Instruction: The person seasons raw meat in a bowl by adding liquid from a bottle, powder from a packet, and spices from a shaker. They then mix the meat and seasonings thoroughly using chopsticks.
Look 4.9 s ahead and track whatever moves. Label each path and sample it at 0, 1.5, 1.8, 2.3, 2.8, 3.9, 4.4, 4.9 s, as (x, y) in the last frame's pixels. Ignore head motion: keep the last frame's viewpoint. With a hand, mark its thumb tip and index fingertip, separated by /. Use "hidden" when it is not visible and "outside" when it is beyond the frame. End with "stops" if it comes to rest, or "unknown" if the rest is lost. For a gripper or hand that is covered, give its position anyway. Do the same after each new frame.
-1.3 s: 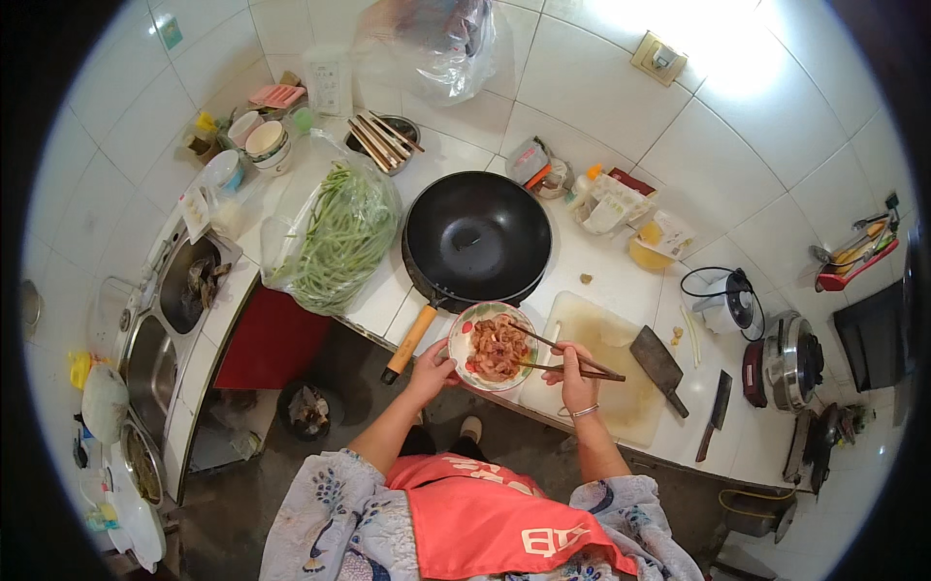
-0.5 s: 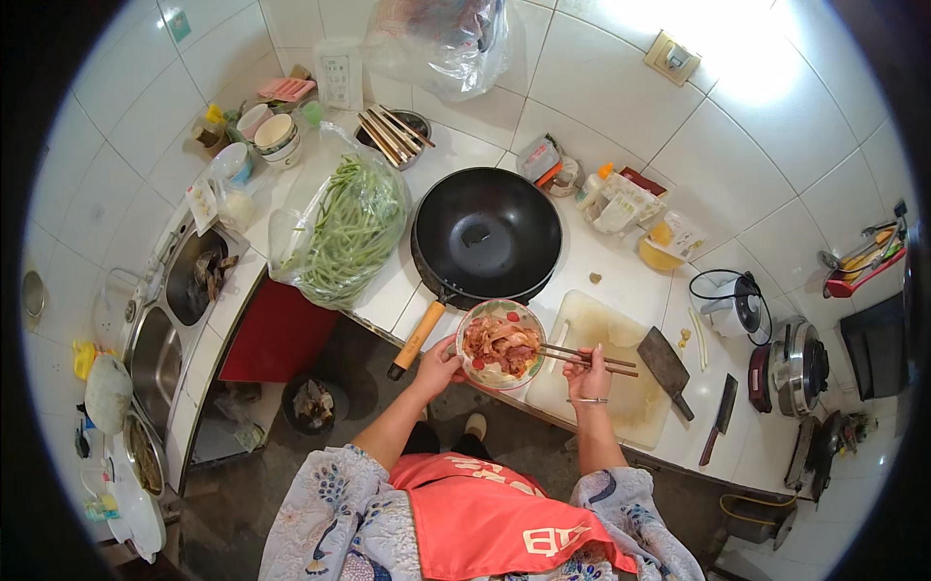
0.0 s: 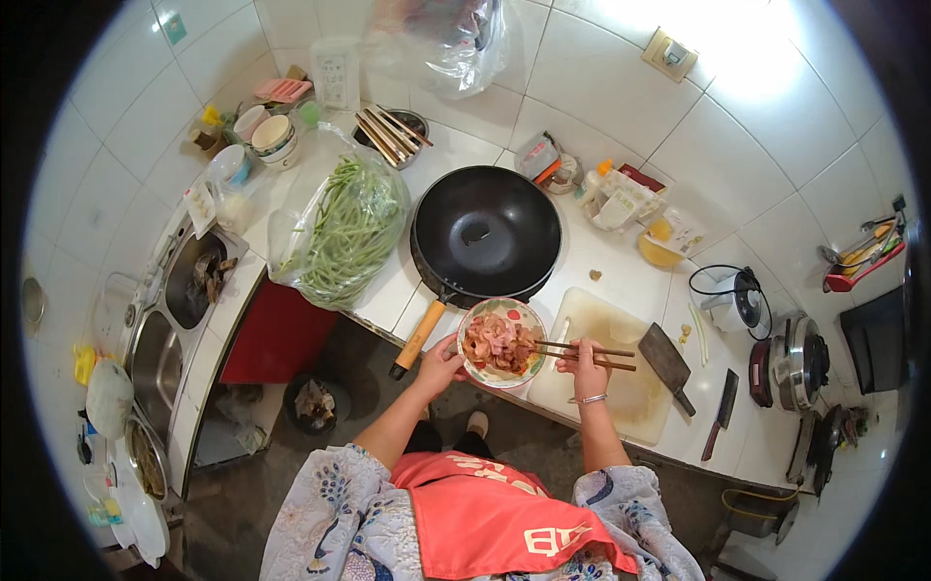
pair of dark wooden chopsticks: (583, 353) (573, 355) (540, 374) (564, 354) (543, 367) (560, 342) (526, 377) (539, 351)
right hand: (590, 338)/(577, 343) (574, 348)/(568, 350) (535, 360)/(531, 362) (558, 342)/(550, 346) (530, 359)/(527, 360) (549, 330)/(546, 332) (517, 361)/(517, 360) (530, 346)/(527, 344)

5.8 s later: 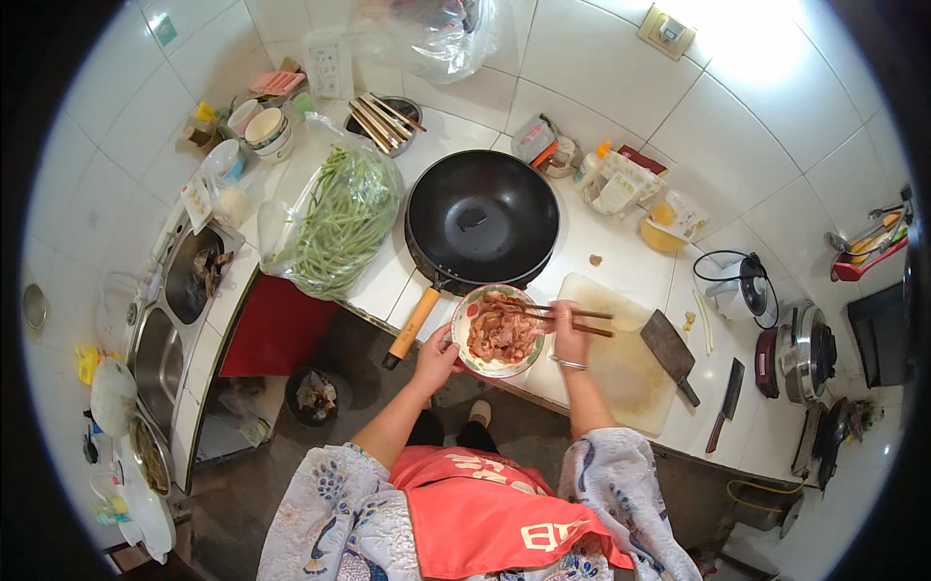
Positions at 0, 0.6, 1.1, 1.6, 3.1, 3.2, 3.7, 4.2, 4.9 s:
pair of dark wooden chopsticks: (560, 315) (566, 315) (553, 332) (526, 364) (575, 354) (579, 350) (590, 346) (568, 346) (569, 347)
right hand: (560, 308)/(551, 310) (563, 306)/(552, 310) (544, 323)/(539, 325) (524, 366)/(523, 358) (573, 345)/(566, 348) (579, 341)/(571, 344) (594, 336)/(584, 338) (578, 334)/(563, 337) (573, 338)/(564, 337)

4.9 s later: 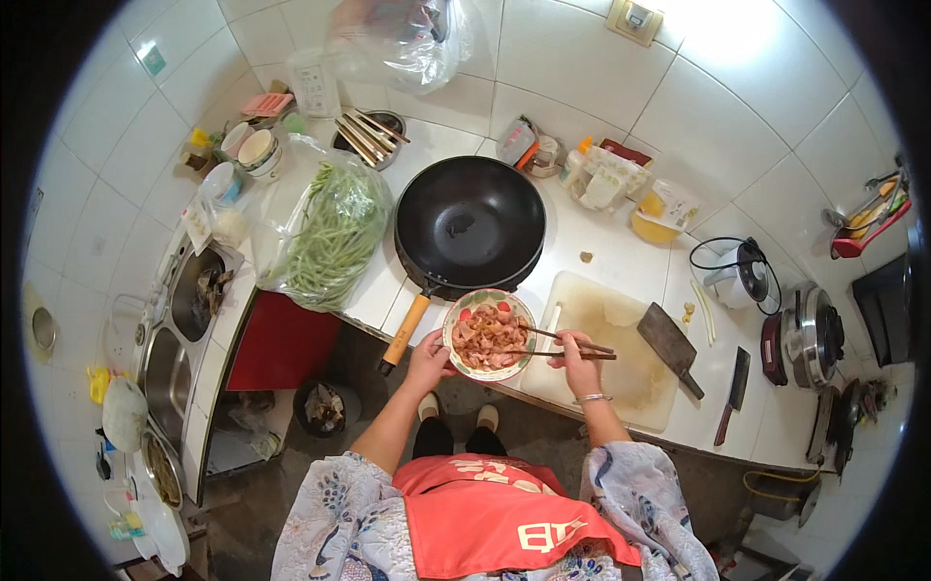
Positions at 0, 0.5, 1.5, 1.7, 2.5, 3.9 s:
pair of dark wooden chopsticks: (563, 346) (572, 341) (551, 345) (550, 346) (542, 345) (558, 336)
right hand: (566, 336)/(557, 335) (590, 330)/(575, 334) (554, 339)/(547, 337) (557, 335)/(549, 336) (540, 333)/(529, 333) (569, 323)/(560, 327)

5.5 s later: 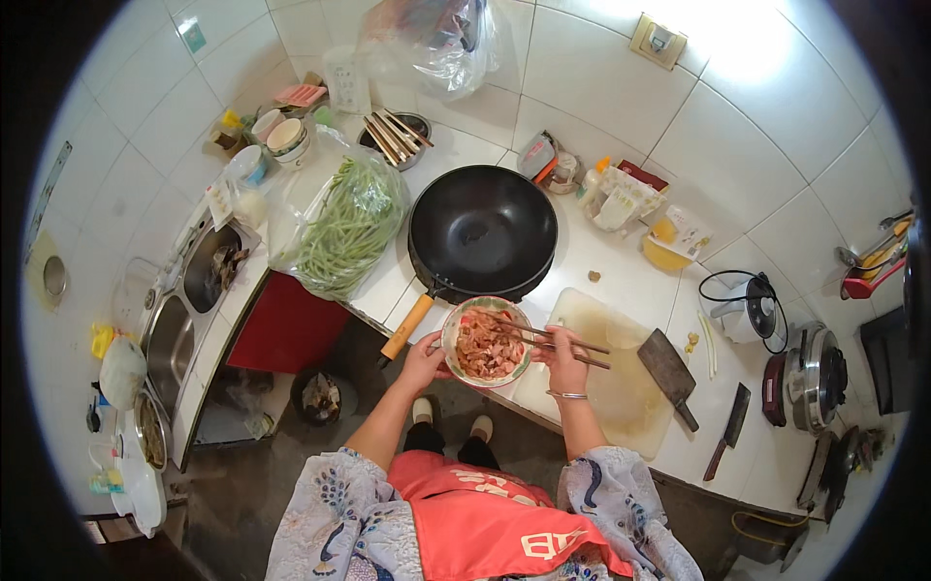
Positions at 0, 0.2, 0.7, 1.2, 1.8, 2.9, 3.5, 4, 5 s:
pair of dark wooden chopsticks: (554, 341) (571, 350) (561, 370) (552, 362) (545, 372) (539, 360) (538, 332) (528, 359) (541, 342)
right hand: (560, 332)/(549, 329) (573, 340)/(565, 341) (564, 362)/(557, 363) (562, 355)/(554, 357) (547, 362)/(538, 366) (536, 346)/(527, 348) (538, 326)/(532, 327) (521, 353)/(518, 353) (543, 329)/(532, 331)

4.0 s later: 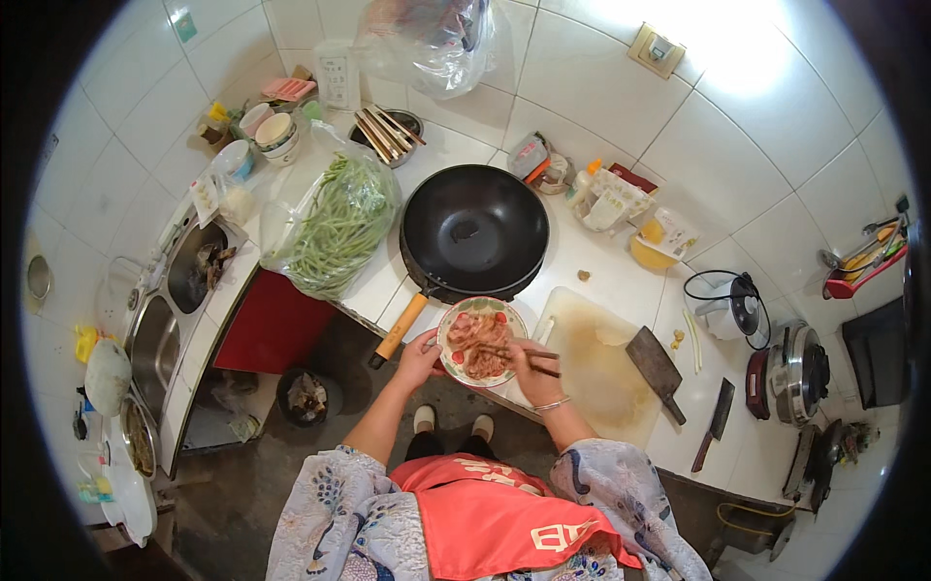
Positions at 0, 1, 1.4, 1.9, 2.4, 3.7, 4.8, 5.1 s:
pair of dark wooden chopsticks: (524, 357) (534, 340) (550, 327) (551, 356) (550, 354) (527, 359) (567, 339) (568, 342)
right hand: (517, 351)/(514, 351) (536, 327)/(525, 330) (554, 316)/(545, 321) (544, 351)/(539, 353) (537, 349)/(535, 355) (523, 350)/(521, 354) (585, 327)/(569, 332) (588, 328)/(572, 334)

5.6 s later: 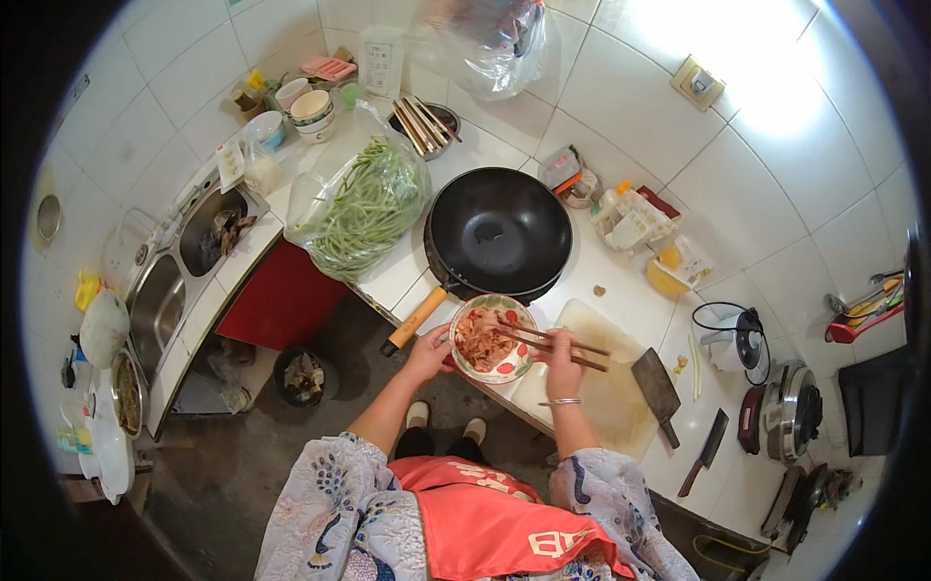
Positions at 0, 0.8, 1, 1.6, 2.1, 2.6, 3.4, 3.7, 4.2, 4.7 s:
pair of dark wooden chopsticks: (553, 343) (552, 349) (568, 352) (573, 348) (531, 349) (572, 355) (569, 348) (549, 348) (552, 360) (540, 379)
right hand: (559, 335)/(549, 336) (562, 338)/(550, 343) (583, 340)/(568, 344) (574, 338)/(568, 340) (526, 340)/(519, 344) (571, 345)/(562, 345) (595, 337)/(579, 343) (555, 340)/(547, 340) (548, 353)/(542, 351) (530, 366)/(525, 367)

